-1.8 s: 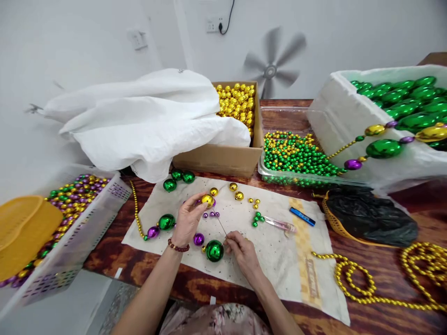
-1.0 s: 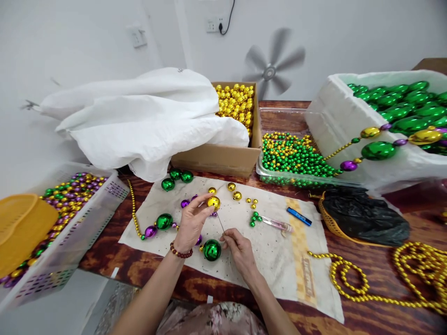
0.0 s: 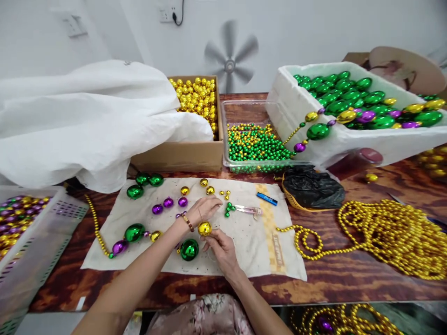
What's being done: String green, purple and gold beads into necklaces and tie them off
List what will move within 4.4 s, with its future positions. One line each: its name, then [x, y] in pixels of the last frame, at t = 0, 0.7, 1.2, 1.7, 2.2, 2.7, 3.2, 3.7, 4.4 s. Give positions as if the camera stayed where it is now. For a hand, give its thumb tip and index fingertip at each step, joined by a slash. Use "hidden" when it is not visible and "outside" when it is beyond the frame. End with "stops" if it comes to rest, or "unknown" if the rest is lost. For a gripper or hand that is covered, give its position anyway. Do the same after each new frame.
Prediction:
small green bead: hidden [217, 199] [182, 198] [183, 200] [200, 213] [201, 214] [197, 216] [195, 219] [193, 220]
large purple bead: [183, 202] [183, 202] [183, 202] [183, 202] [183, 202] [179, 197] [176, 195] stops
long needle with thread: [204, 225] [207, 216] [196, 213] [195, 215] [198, 207] [198, 207] [193, 210] [190, 211] [188, 212]
left hand: [219, 207]/[224, 208] [220, 201]/[218, 201] [181, 198]/[186, 193] [182, 200]/[187, 193] [177, 202]/[177, 200] [183, 201]/[182, 194] [179, 198]/[177, 190] [177, 198]/[176, 188] [173, 196]/[173, 186]

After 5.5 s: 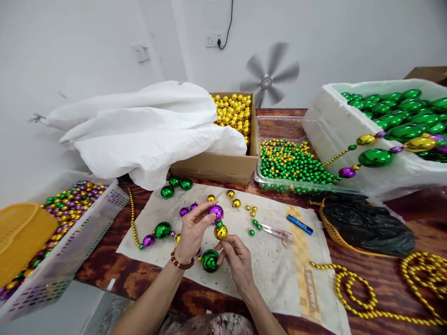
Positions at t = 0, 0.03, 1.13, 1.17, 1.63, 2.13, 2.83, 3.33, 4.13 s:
large gold bead: [221, 233] [221, 232] [234, 238] [234, 238] [236, 233] [230, 236] [224, 229] [221, 229] [212, 232]
small green bead: [219, 224] [219, 224] [231, 231] [232, 231] [232, 223] [226, 226] [221, 219] [219, 220] [215, 220]
large purple bead: [217, 213] [216, 212] [227, 222] [227, 222] [228, 211] [220, 216] [218, 208] [237, 213] [220, 206]
small gold bead: hidden hidden hidden hidden [222, 198] [211, 199] [215, 198] [245, 210] [226, 192]
long needle with thread: [218, 221] [218, 221] [230, 228] [230, 228] [230, 218] [223, 221] [220, 215] [244, 210] [222, 201]
left hand: [213, 213]/[214, 202] [214, 213]/[214, 203] [249, 209]/[252, 212] [250, 209]/[252, 213] [222, 197]/[226, 195] [210, 199]/[215, 197] [216, 198]/[218, 196] [249, 215]/[252, 202] [228, 193]/[234, 193]
right hand: [224, 241]/[220, 245] [224, 240]/[220, 244] [238, 246]/[235, 248] [238, 246]/[235, 248] [240, 242]/[238, 247] [235, 247]/[234, 250] [228, 240]/[227, 243] [251, 211]/[246, 205] [241, 231]/[240, 227]

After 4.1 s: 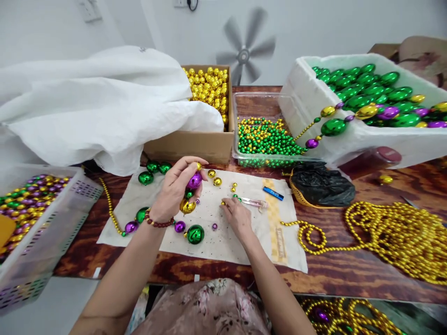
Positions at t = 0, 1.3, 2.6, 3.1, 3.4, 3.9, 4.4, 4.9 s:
large gold bead: [187, 205] [220, 228] hidden [224, 241] [215, 245] [218, 244] [229, 252] [229, 252]
small green bead: [189, 194] [227, 217] hidden hidden hidden [226, 240] [235, 248] [235, 248]
large purple bead: [194, 181] [231, 208] [249, 227] [239, 233] [237, 224] [243, 224] [245, 214] [244, 200]
small gold bead: [198, 167] [244, 199] [258, 222] [254, 227] [265, 216] [255, 221] [265, 211] hidden
partly strung bead necklace: [180, 226] [191, 236] [180, 228] [179, 229] [178, 230] [179, 232] [181, 236] [179, 235]
long needle with thread: [196, 175] [254, 181] hidden [353, 169] outside outside hidden [363, 156]
left hand: [200, 167]/[207, 167] [246, 197]/[245, 202] [251, 223]/[252, 226] [249, 233]/[257, 228] [242, 223]/[248, 225] [249, 227]/[251, 224] [247, 207]/[253, 214] [242, 197]/[247, 193]
right hand: [222, 206]/[221, 203] [267, 177]/[264, 183] unknown

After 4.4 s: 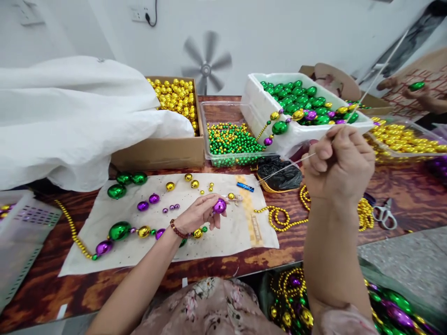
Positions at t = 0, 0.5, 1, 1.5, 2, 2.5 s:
large purple bead: [219, 206] [216, 193] [210, 185] [207, 184] [203, 197] [202, 200]
small gold bead: [231, 196] hidden hidden hidden [247, 198] [210, 192]
partly strung bead necklace: [161, 234] [159, 235] [160, 236] [160, 236] [172, 240] [171, 241]
long needle with thread: [381, 73] [286, 145] [218, 199] [211, 200] [286, 153] [355, 86]
left hand: [220, 199]/[227, 204] [214, 190]/[219, 187] [208, 182]/[209, 178] [207, 183]/[208, 177] [204, 194]/[206, 191] [205, 199]/[206, 193]
right hand: [337, 128]/[331, 136] [273, 165]/[271, 167] [212, 210]/[214, 215] [213, 210]/[213, 214] [275, 172]/[272, 175] [328, 108]/[333, 119]

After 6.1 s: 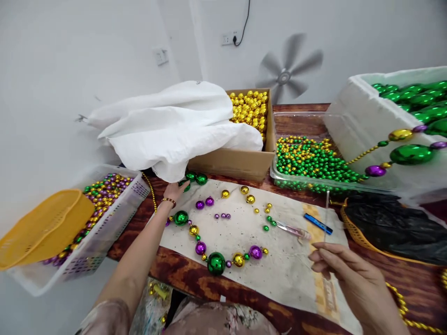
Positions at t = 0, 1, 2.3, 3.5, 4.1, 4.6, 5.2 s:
large green bead: hidden [269, 247] [242, 199] [306, 232] [271, 238] [270, 241] [276, 247]
small purple bead: hidden hidden hidden hidden [239, 206] [245, 205] [266, 235]
long needle with thread: [326, 216] [278, 243] [252, 232] [311, 213] [268, 226] [267, 227] [279, 229]
right hand: [321, 252]/[316, 248] [280, 245]/[277, 245] [265, 259]/[257, 259] [308, 251]/[303, 251] [287, 254]/[284, 256] [290, 257]/[284, 259] [296, 258]/[293, 259]

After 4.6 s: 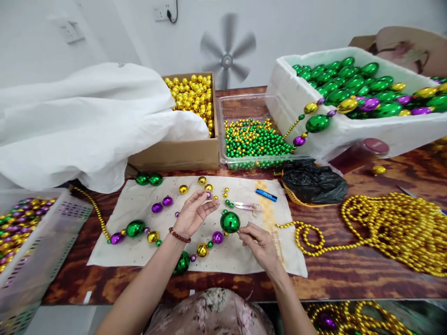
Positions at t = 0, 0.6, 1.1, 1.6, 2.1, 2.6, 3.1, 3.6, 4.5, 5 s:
large green bead: [230, 222] [238, 225] [239, 227] [243, 224] [250, 219] stops
small purple bead: [209, 195] [233, 216] [234, 215] [236, 214] [240, 212] stops
large gold bead: [208, 188] [208, 188] [208, 188] [208, 188] [209, 187] [218, 197] [203, 197] [197, 190] [203, 196] [214, 205]
long needle with thread: [220, 212] [231, 210] [238, 195] [244, 195] [251, 194] [259, 192] [226, 217] [219, 217] stops
left hand: [209, 195]/[208, 193] [234, 206]/[234, 209] [237, 196]/[239, 194] [207, 191]/[210, 188] [212, 193]/[213, 187] [217, 196]/[220, 190] [203, 196]/[202, 187] [194, 187]/[197, 184] [199, 192]/[205, 184] [211, 201]/[218, 197]
right hand: [241, 233]/[237, 236] [249, 231]/[248, 232] [247, 216]/[241, 217] unknown

